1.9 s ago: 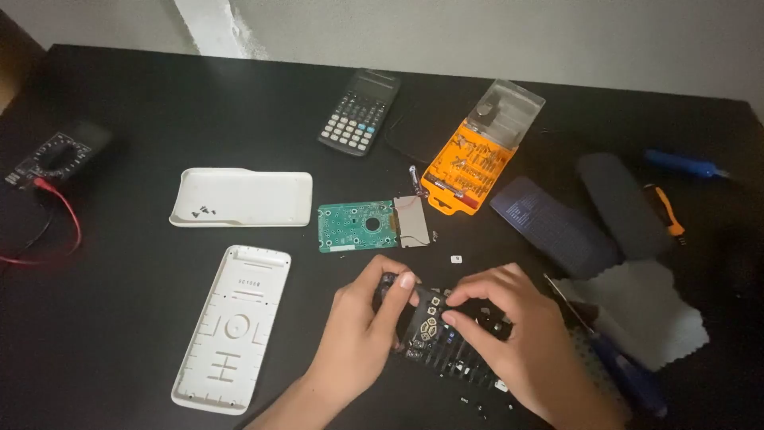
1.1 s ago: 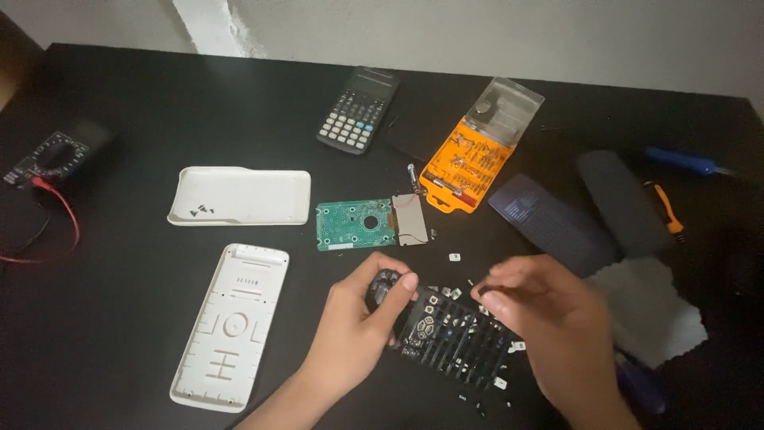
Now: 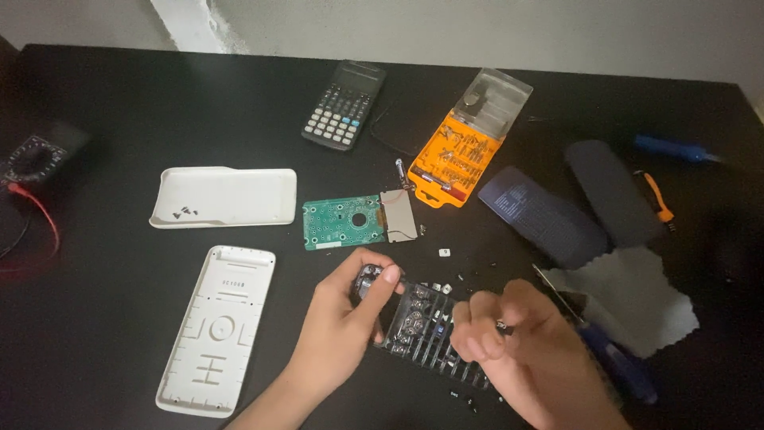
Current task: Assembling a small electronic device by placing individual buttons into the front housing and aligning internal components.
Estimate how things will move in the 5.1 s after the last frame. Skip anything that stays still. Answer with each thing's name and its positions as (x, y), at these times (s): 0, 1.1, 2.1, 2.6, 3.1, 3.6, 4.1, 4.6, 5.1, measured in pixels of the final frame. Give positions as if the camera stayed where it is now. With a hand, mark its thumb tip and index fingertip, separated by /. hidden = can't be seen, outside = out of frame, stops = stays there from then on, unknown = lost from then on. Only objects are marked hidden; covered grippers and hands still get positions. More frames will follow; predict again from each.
small dark calculator button: (504, 327) (513, 333) (492, 296) hidden hidden hidden hidden hidden hidden
left hand: (395, 269)/(398, 283) (392, 271)/(396, 281) (395, 272)/(398, 281) (397, 274)/(400, 284) (396, 273)/(398, 282) (402, 283)/(403, 289) (399, 290)/(405, 292) stops
right hand: (507, 346)/(514, 328) (508, 339)/(500, 324) (488, 309)/(487, 295) (434, 310)/(434, 290) (434, 311)/(434, 285) (437, 317)/(436, 303) (439, 326)/(438, 315) (441, 325)/(435, 300) (439, 318)/(437, 309)

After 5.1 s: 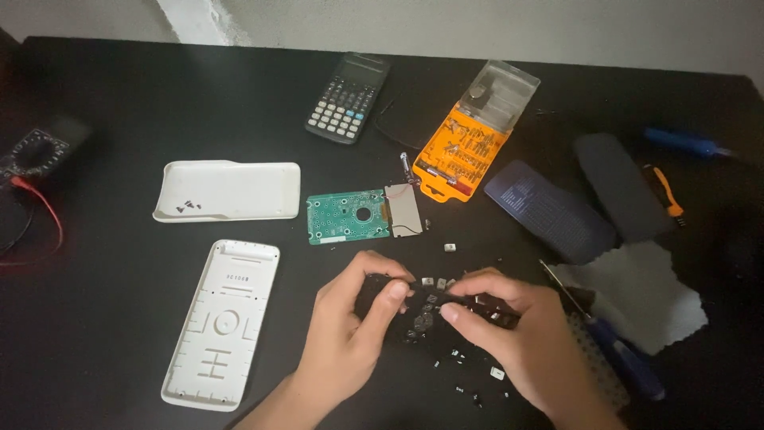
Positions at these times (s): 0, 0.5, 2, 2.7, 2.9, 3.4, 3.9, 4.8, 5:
black calculator front housing: (437, 315) (435, 316) (436, 322) (436, 333) stops

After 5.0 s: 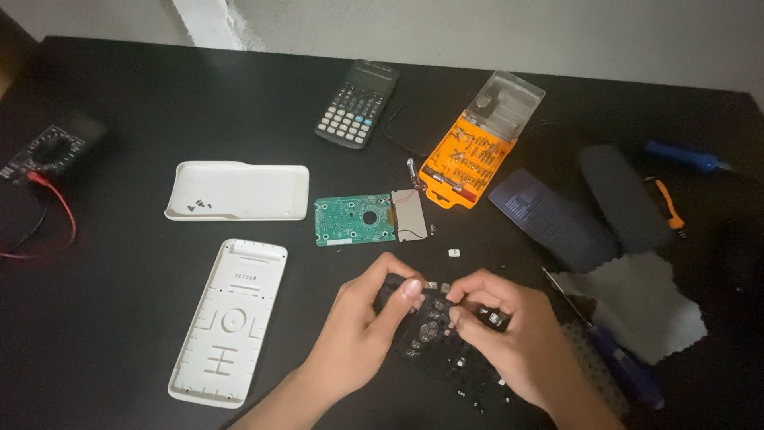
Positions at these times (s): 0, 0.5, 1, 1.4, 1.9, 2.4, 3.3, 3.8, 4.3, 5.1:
black calculator front housing: (443, 336) (446, 339) (443, 336) (442, 336) (442, 336) (441, 337) (391, 288) (395, 297) (395, 304) (375, 301)
left hand: (419, 283)/(421, 295) (421, 285)/(423, 298) (417, 281)/(418, 297) (411, 278)/(414, 295) (413, 279)/(414, 295) (418, 286)/(419, 294) (354, 232)/(365, 243) (367, 242)/(376, 252) (370, 237)/(368, 257) (362, 236)/(357, 262)
right hand: (454, 316)/(449, 312) (455, 322)/(446, 317) (457, 323)/(445, 309) (462, 321)/(443, 308) (453, 319)/(443, 312) (453, 323)/(459, 323) (473, 311)/(466, 307) (460, 339)/(463, 332) (455, 332)/(467, 331) (513, 279)/(509, 279)

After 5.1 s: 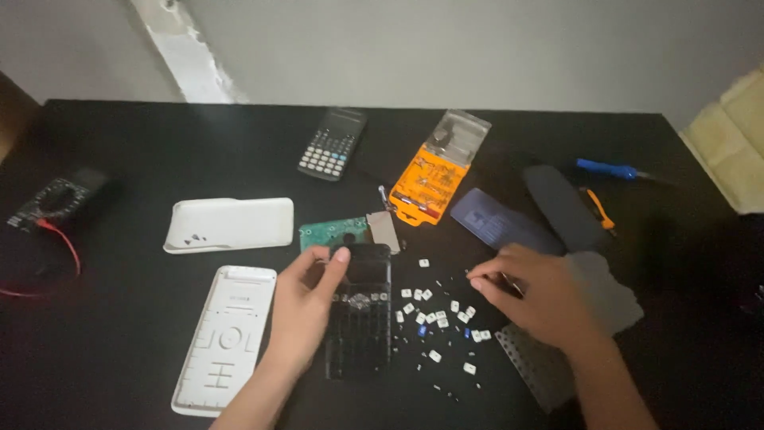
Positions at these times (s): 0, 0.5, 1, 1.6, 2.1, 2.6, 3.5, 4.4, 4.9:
left hand: (344, 255)/(341, 278) (341, 254)/(334, 280) (341, 252)/(336, 276) (341, 251)/(339, 276) (330, 244)/(337, 274) (325, 245)/(328, 279) stops
right hand: (476, 282)/(474, 282) (478, 289)/(469, 283) (467, 336)/(462, 330) (479, 355)/(478, 350) (473, 293)/(469, 291) (482, 278)/(481, 269) (479, 284)/(476, 269) (475, 297)/(481, 296) (482, 274)/(489, 276)

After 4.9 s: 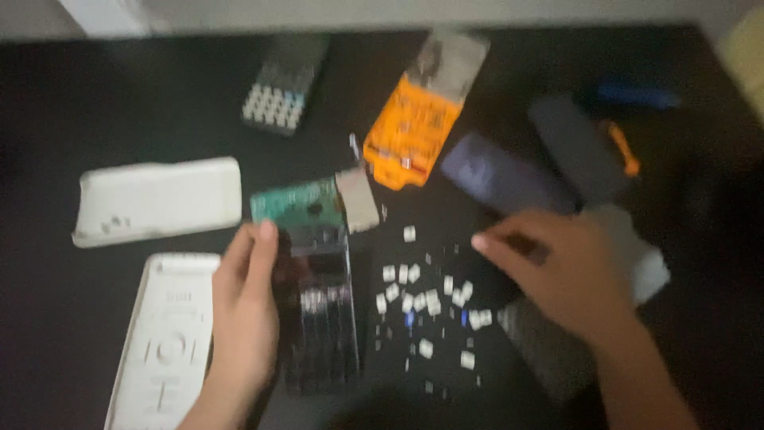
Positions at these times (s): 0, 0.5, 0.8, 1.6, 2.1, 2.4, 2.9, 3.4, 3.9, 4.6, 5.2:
left hand: (267, 219)/(278, 260) (266, 221)/(279, 257) (267, 218)/(284, 255) (271, 221)/(282, 259) (282, 228)/(294, 253) (295, 229)/(293, 242) (282, 233)/(296, 246) (281, 233)/(295, 249) (287, 238)/(298, 250) (281, 237)/(299, 250) (276, 229)/(295, 240)
right hand: (479, 239)/(488, 240) (487, 227)/(490, 229) (490, 226)/(491, 227) (490, 229)/(494, 227) (494, 228)/(496, 223) (543, 336)/(540, 324) (503, 413)/(499, 401) (489, 405)/(487, 391) (413, 348)/(414, 334) (379, 329)/(382, 312) (341, 308)/(327, 304)

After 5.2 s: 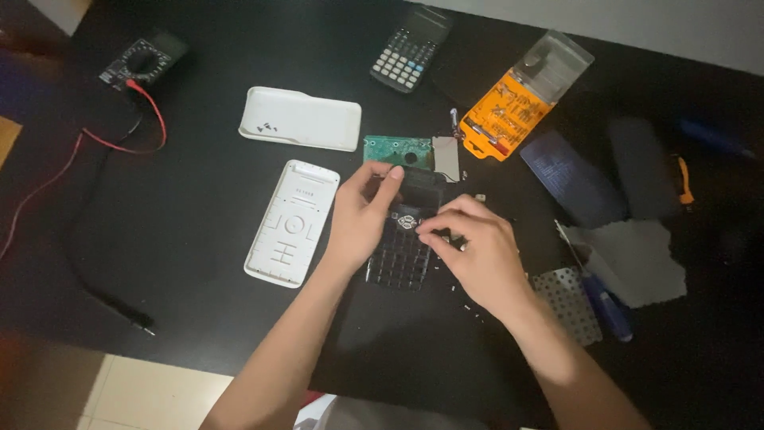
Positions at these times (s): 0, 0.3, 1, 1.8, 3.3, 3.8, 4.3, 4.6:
right hand: (427, 238)/(420, 230) (439, 242)/(442, 223) (418, 236)/(429, 206) (417, 232)/(427, 202) unknown

